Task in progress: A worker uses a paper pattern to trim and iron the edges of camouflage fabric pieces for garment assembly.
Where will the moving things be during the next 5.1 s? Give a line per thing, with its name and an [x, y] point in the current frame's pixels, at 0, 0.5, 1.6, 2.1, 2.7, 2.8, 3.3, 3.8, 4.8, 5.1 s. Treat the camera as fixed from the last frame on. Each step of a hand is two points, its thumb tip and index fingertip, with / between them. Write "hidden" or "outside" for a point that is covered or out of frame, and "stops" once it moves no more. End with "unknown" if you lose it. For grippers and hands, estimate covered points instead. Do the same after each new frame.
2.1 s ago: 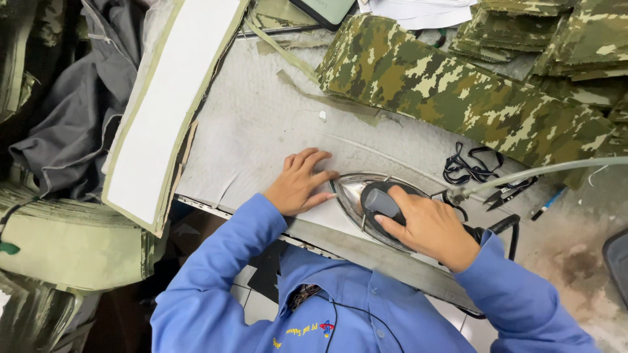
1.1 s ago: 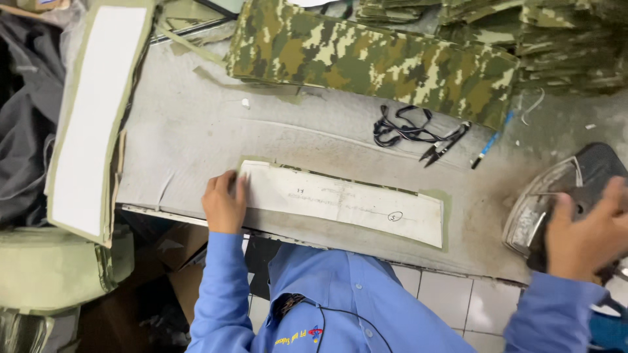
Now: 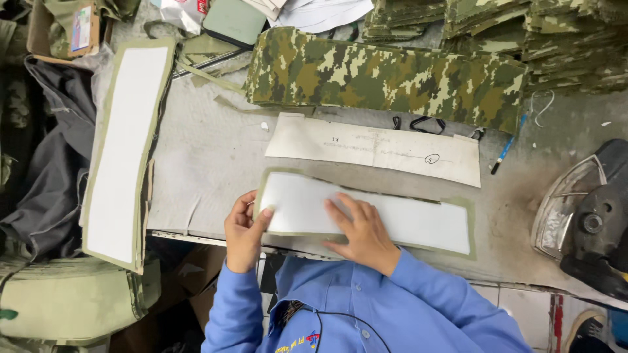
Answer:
paper pattern: [373, 149] [373, 149] [373, 149] [373, 149] [373, 149] [373, 149] [373, 149] [373, 149] [373, 208] [372, 210]
camouflage fabric piece with white lining: [365, 213] [456, 147] [380, 79] stops
camouflage fabric piece with white lining: [126, 152] [126, 152] [123, 133] [122, 137] [367, 221] [368, 216] stops
left hand: [264, 215]/[258, 194] [315, 152]/[322, 139] [124, 183]/[88, 192] [132, 184]/[102, 179] [313, 205]/[312, 199] [294, 190]/[291, 185] [193, 82]/[185, 74] [147, 65]/[149, 65] [271, 194]/[264, 192] [270, 205]/[265, 204]
right hand: [328, 246]/[331, 206] [519, 162]/[575, 174] [404, 190]/[411, 181] [403, 194]/[407, 187] [450, 221]/[453, 222] [454, 211]/[456, 213] [331, 252]/[323, 244] unknown

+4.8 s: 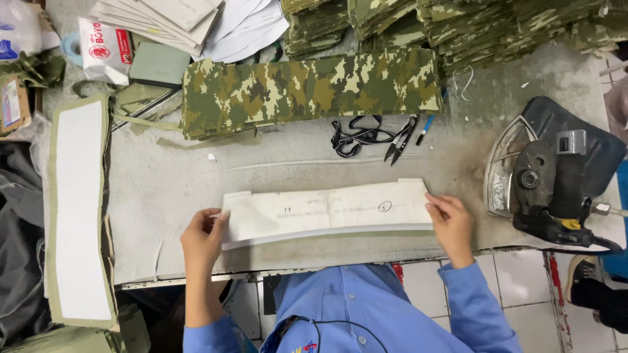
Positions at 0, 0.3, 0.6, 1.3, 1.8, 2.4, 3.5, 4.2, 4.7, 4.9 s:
steam iron: [545, 183] [545, 183] [545, 183] [545, 183] [545, 183] [545, 183] [545, 183] [545, 183] [545, 183] [511, 189]
paper pattern: [327, 210] [328, 212] [327, 212] [325, 216] [305, 218] [301, 216] [318, 216] [321, 212] stops
black thread snips with cord: [400, 141] [400, 141] [400, 141] [384, 139] [260, 178] [236, 181] [377, 161] [396, 167] [395, 142] [395, 142]
camouflage fabric piece with white lining: [329, 231] [329, 231] [329, 231] [329, 231] [329, 231] [320, 214] stops
left hand: [227, 218]/[221, 217] [232, 228]/[228, 228] [230, 231]/[226, 229] [225, 231]/[226, 229] [222, 228]/[222, 225] [235, 229]/[238, 218] [293, 212]/[272, 199] [382, 186]/[382, 191] [384, 200]/[390, 192] [382, 202]/[389, 194]
right hand: [430, 209]/[431, 198] [426, 215]/[424, 206] [425, 215]/[422, 205] [395, 143]/[391, 141] [274, 185]/[282, 172] [246, 203]/[251, 180] [375, 182]/[382, 162] [395, 187]/[394, 167] [429, 166]/[419, 132] unknown

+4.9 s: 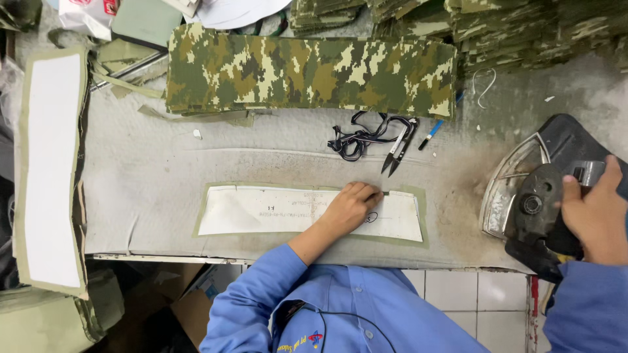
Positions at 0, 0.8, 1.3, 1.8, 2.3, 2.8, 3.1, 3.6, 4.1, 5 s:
steam iron: [501, 190] [390, 210] [330, 194] [326, 197] [319, 199] [451, 207] [544, 203] [536, 201] stops
paper pattern: [312, 210] [311, 213] [268, 212] [249, 214] [247, 219] [309, 210] [316, 210] [310, 214] [310, 154] [310, 154]
camouflage fabric piece with white lining: [312, 210] [307, 214] [251, 220] [221, 217] [210, 233] [272, 229] [302, 218] [302, 218] [297, 218] [310, 96]
left hand: [375, 206]/[382, 199] [303, 206]/[311, 201] [242, 203]/[249, 196] [227, 196]/[224, 197] [224, 215]/[223, 192] [217, 213]/[212, 201] [209, 215]/[207, 208] [207, 217]/[204, 212] [206, 221]/[188, 211] [226, 81]/[220, 76]

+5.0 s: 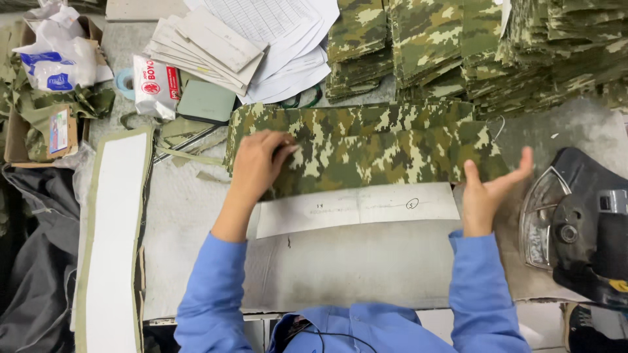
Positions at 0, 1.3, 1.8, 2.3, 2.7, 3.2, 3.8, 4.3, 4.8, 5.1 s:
paper pattern: [357, 207] [357, 207] [357, 207] [356, 208] [353, 266] [353, 263] [355, 266] [341, 267] stops
black thread snips with cord: [435, 189] [435, 189] [435, 189] [435, 189] [435, 189] [435, 189] [421, 199] [282, 230] [261, 227] [261, 234]
camouflage fabric piece with white lining: [378, 162] [349, 128] stops
camouflage fabric piece with white lining: [114, 240] [136, 237] [364, 267] [354, 262] stops
left hand: [298, 154]/[292, 150] [182, 278]/[161, 269] [304, 264]/[301, 256] [265, 220]/[259, 218] [259, 277]/[252, 276] [258, 273]/[253, 271] [256, 274]/[255, 272] [252, 272]/[251, 269] [269, 274]/[271, 264] [267, 272]/[271, 263]
right hand: [470, 169]/[520, 156] [389, 249]/[391, 242] [429, 258]/[431, 255] [452, 209]/[456, 197] [449, 266]/[449, 259] [451, 264]/[449, 258] [434, 196]/[421, 192] [297, 236]/[306, 217] [274, 241]/[280, 219] [276, 247]/[279, 225]

